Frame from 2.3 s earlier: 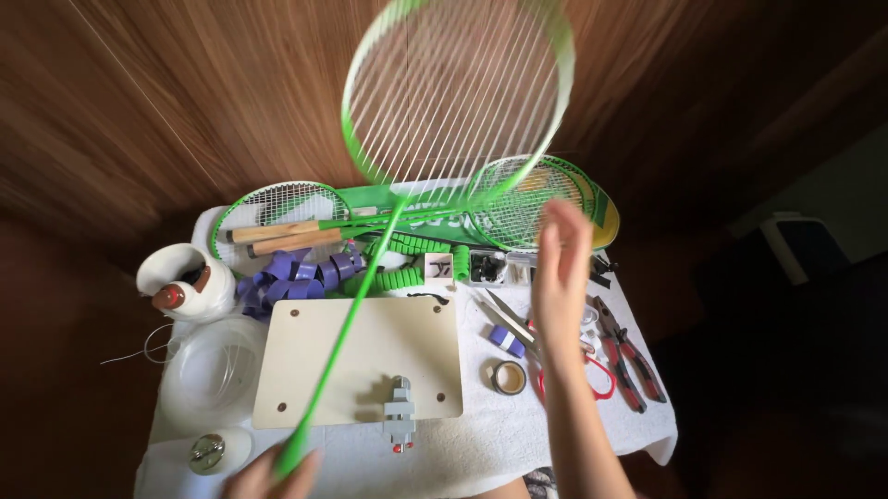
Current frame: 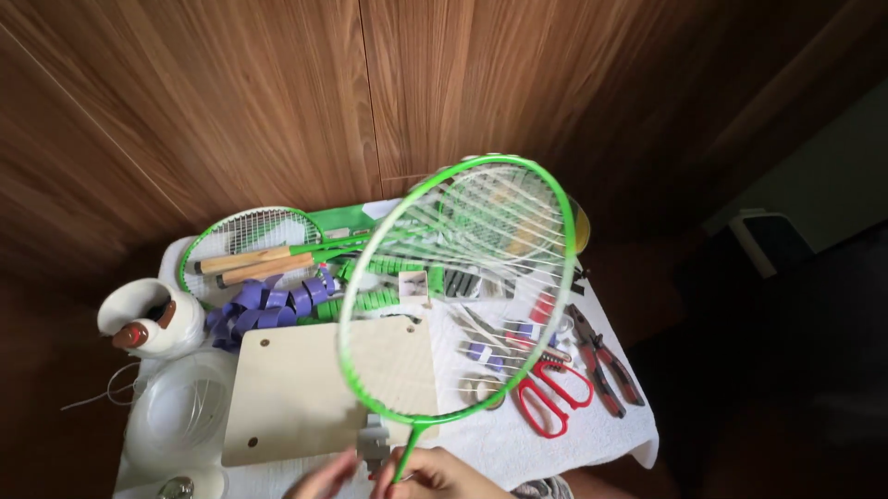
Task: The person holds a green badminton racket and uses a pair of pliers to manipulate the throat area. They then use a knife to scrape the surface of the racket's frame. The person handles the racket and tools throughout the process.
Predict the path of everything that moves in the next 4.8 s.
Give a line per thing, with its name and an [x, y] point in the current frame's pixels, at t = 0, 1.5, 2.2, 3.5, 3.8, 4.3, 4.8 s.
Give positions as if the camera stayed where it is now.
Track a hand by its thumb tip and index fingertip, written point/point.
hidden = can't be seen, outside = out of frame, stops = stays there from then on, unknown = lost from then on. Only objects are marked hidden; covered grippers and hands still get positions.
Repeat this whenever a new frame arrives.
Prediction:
green and white badminton racket: [455, 294] [424, 311] [425, 310] [424, 309] [419, 307] [425, 299] [375, 287]
left hand: [346, 481]/[357, 439] [400, 434]/[417, 423] [395, 424]/[420, 425] [396, 429]/[411, 422] [400, 422]/[414, 416] [395, 416]/[397, 406] [361, 401]/[385, 401]
right hand: [391, 490]/[384, 498] [489, 352]/[493, 328] [544, 349]/[535, 343] [481, 348]/[487, 349] [474, 343]/[481, 337] [456, 340]/[457, 324] [494, 358]/[499, 360]

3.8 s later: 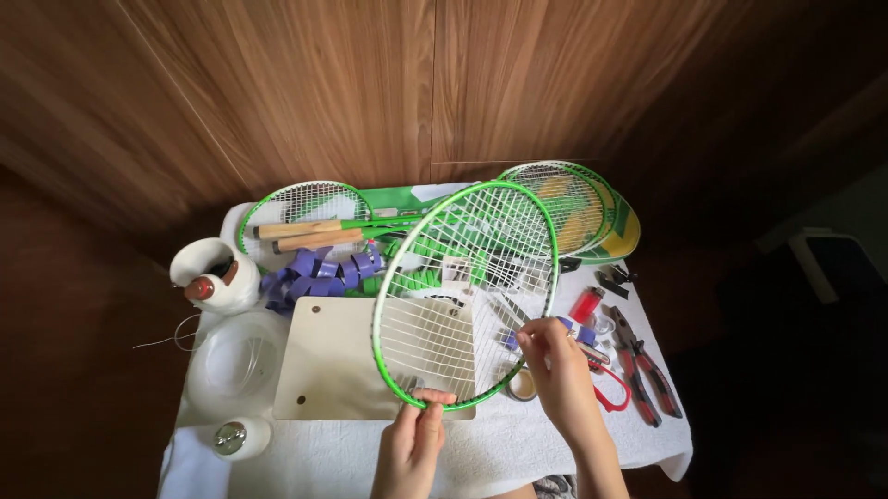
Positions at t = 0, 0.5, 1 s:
green and white badminton racket: [465, 297] [475, 289] [425, 272]
left hand: [437, 406]/[451, 402] [437, 400]/[439, 391] [403, 381]/[425, 384]
right hand: [519, 339]/[527, 334] [502, 334]/[505, 318] [540, 357]/[545, 359]

